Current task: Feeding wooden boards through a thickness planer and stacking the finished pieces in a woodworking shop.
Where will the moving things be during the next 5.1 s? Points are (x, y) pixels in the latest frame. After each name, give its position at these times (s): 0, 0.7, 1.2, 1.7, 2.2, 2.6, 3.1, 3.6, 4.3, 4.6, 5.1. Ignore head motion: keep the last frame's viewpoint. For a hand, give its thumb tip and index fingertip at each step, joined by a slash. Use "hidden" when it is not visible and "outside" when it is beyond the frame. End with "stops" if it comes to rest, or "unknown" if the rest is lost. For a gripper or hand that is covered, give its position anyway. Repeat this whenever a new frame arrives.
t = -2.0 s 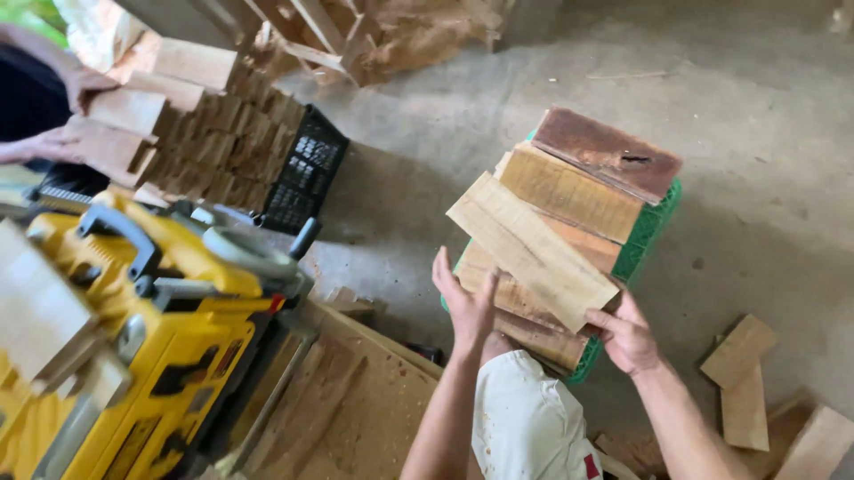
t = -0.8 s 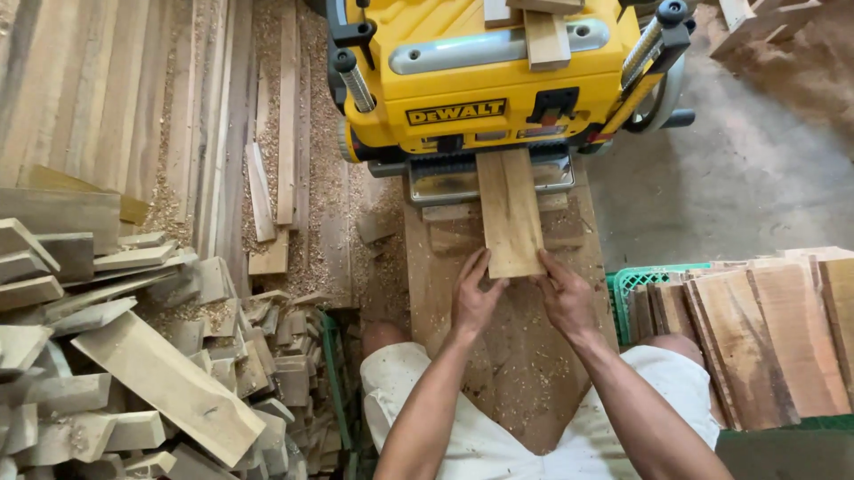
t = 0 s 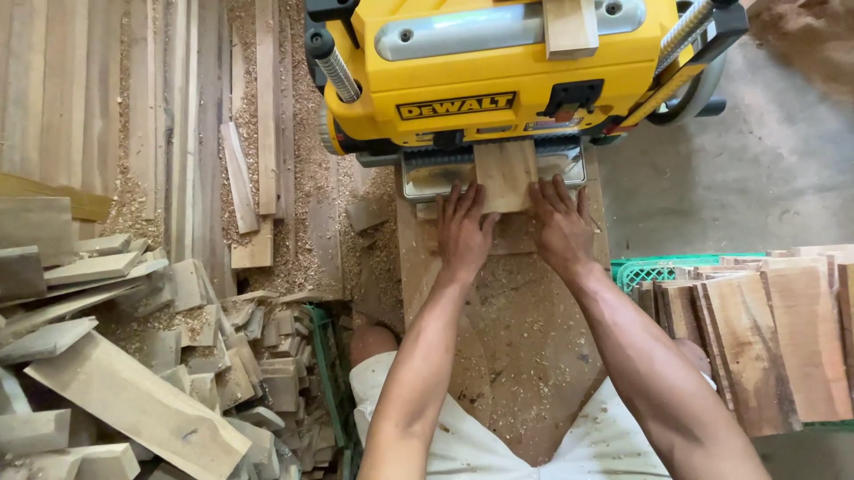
orange-brown wooden board: (807, 341) (807, 341) (807, 341) (807, 341) (785, 338) (764, 337) (788, 352) (567, 264) (505, 233) (503, 216) (502, 195)
left hand: (499, 215)/(482, 189) (496, 176)/(478, 157) (486, 157)/(463, 157) (504, 190)/(502, 183) (776, 312)/(792, 284) (756, 295)/(752, 260) (751, 287)/(743, 255) (586, 330)/(541, 282) (509, 330)/(489, 274) (499, 302)/(482, 250) (500, 254)/(481, 212)
right hand: (530, 217)/(532, 188) (523, 171)/(534, 155) (526, 149)/(548, 158) (653, 244)/(657, 241) (784, 401)/(805, 420) (788, 392)/(802, 410) outside (607, 338)/(630, 323) (533, 313)/(540, 281) (525, 289)/(530, 263) (527, 248)/(527, 222)

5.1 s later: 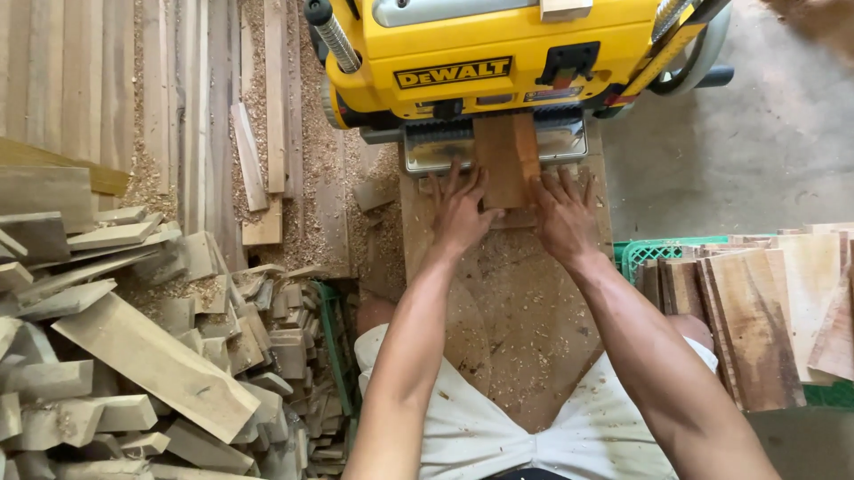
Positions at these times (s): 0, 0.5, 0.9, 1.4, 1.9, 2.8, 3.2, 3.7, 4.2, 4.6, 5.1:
orange-brown wooden board: (507, 155) (507, 141) (507, 139) (505, 135) hidden hidden hidden hidden hidden hidden hidden
dark reddish board with knot hole: outside outside outside outside outside outside outside outside (754, 278) (552, 254) (522, 209)
left hand: (504, 211)/(486, 170) (501, 182)/(484, 145) (502, 170)/(486, 141) (491, 156)/(482, 134) (489, 130)/(469, 136) (798, 262)/(792, 254) outside outside (720, 277)/(690, 227) (556, 318)/(512, 261) (524, 291)/(500, 251)
right hand: (531, 205)/(531, 180) (529, 177)/(530, 151) (531, 166)/(530, 141) (532, 149)/(534, 131) (524, 122)/(541, 135) outside outside outside (778, 359)/(768, 329) (568, 324)/(579, 307) (543, 287)/(563, 251)

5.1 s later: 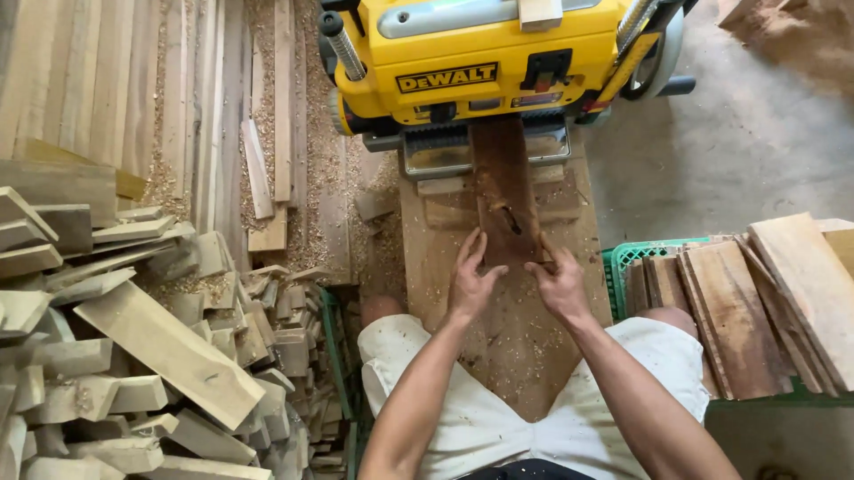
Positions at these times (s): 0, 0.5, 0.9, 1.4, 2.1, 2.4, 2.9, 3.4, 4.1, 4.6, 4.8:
dark reddish board with knot hole: (504, 192) (496, 168) (496, 147) (498, 137) (494, 128) hidden hidden hidden hidden hidden hidden
pale speckled wooden board: (809, 293) (809, 293) (809, 293) (809, 293) (809, 293) (809, 293) (809, 293) (725, 308) (701, 301) (564, 222) (507, 217)
left hand: (509, 270)/(486, 233) (499, 232)/(477, 199) (488, 190)/(476, 164) (487, 164)/(463, 160) (480, 139)/(462, 150) (477, 133)/(465, 151) (568, 192)/(557, 190) (771, 276)/(769, 231) (769, 248)/(743, 207) (591, 277)/(554, 225) (531, 282)/(488, 227)
right hand: (527, 266)/(543, 232) (516, 229)/(526, 207) (513, 190)/(522, 169) (515, 167)/(539, 151) (512, 135)/(544, 140) (514, 131)/(542, 138) (639, 212)/(649, 202) (831, 371)/outside (821, 392)/(853, 391) (611, 303)/(642, 283) (539, 290)/(571, 272)

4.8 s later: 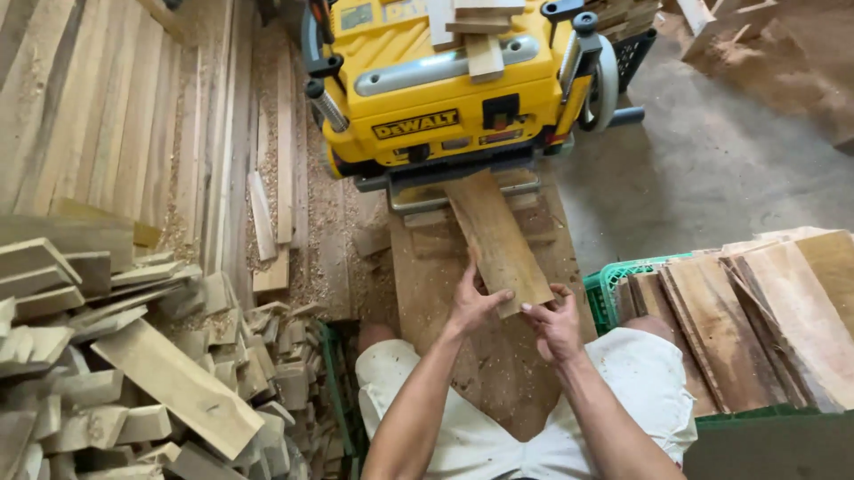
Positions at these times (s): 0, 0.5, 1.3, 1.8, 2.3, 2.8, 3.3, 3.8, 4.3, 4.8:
pale speckled wooden board: (498, 243) (478, 225) (476, 194) (476, 181) (476, 177) hidden hidden hidden hidden hidden
tan board with dark streak: (721, 332) (721, 332) (721, 332) (721, 332) (721, 332) (721, 332) (721, 332) (728, 327) (714, 333) (690, 299)
left hand: (512, 296)/(471, 249) (479, 298)/(460, 258) (471, 232)/(458, 202) (456, 204)/(454, 183) (457, 185)/(451, 178) (452, 169)/(440, 179) (459, 174)/(451, 177) (681, 294)/(676, 255) (689, 289)/(680, 259) (685, 332)/(652, 286)
right hand: (523, 305)/(553, 286) (500, 298)/(516, 275) (496, 224)/(501, 209) (491, 198)/(495, 185) (495, 179)/(497, 170) (487, 164)/(503, 175) (582, 212)/(587, 205) (741, 389)/(774, 403) (737, 392)/(753, 409) (709, 374)/(736, 353)

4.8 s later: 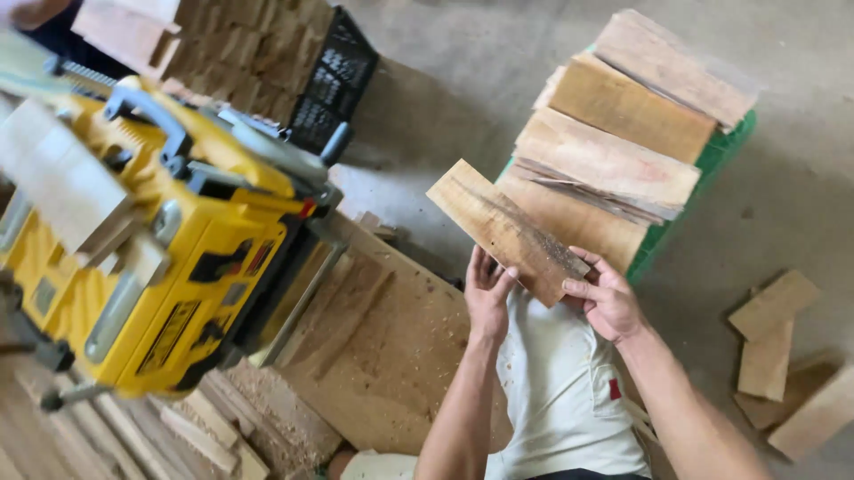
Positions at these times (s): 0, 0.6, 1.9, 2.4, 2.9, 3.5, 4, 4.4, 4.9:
tan board with dark streak: (507, 233) (348, 324) (297, 296) (288, 285) (283, 280) hidden hidden hidden hidden
pale pinkish wooden board: (607, 163) (607, 163) (607, 163) (607, 163) (607, 163) (607, 163) (607, 163) (607, 164) (597, 196)
left hand: (518, 271)/(476, 246) (397, 375)/(353, 363) (310, 325)/(290, 315) (293, 308)/(276, 309) (281, 294)/(263, 317) (268, 286)/(251, 319) (431, 250)/(409, 242) (559, 162)/(524, 144) (525, 196)/(504, 180)
right hand: (563, 285)/(572, 245) (407, 358)/(412, 322) (327, 305)/(317, 290) (309, 288)/(303, 277) (292, 274)/(305, 263) (310, 259)/(317, 262) (635, 216)/(641, 203) (653, 197)/(690, 192) (678, 221)/(701, 209)

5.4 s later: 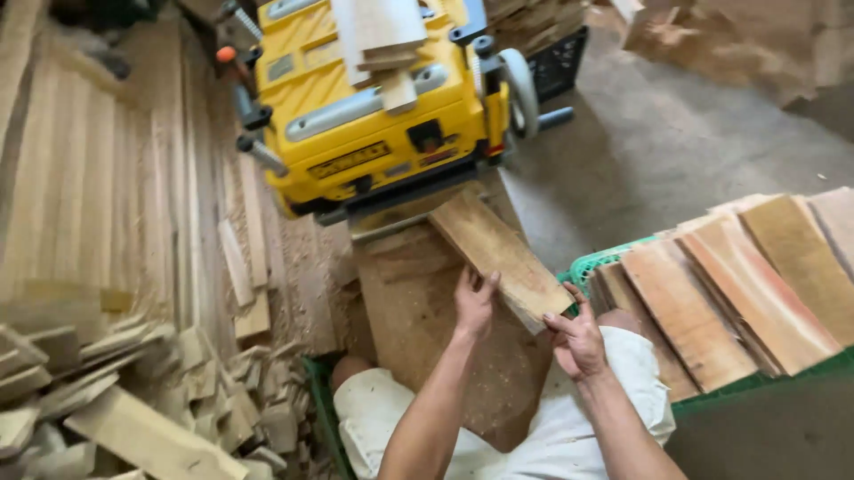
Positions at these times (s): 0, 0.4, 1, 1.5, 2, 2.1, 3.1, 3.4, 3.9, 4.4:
pale pinkish wooden board: (500, 260) (451, 245) (439, 227) (434, 211) (435, 201) (435, 200) (438, 194) (436, 192) hidden hidden
left hand: (498, 271)/(472, 257) (464, 324)/(435, 281) (440, 291)/(425, 255) (428, 254)/(412, 231) (422, 227)/(407, 210) (420, 222)/(405, 206) (420, 202)/(407, 207) (413, 194)/(402, 205) (411, 185)/(404, 202) (429, 199)/(412, 194)
right hand: (544, 315)/(565, 284) (470, 306)/(502, 281) (446, 280)/(461, 255) (439, 248)/(452, 227) (437, 226)/(449, 204) (440, 220)/(451, 199) (439, 196)/(455, 194) (437, 191)/(464, 190) (437, 182)/(457, 188) (562, 240)/(563, 233)

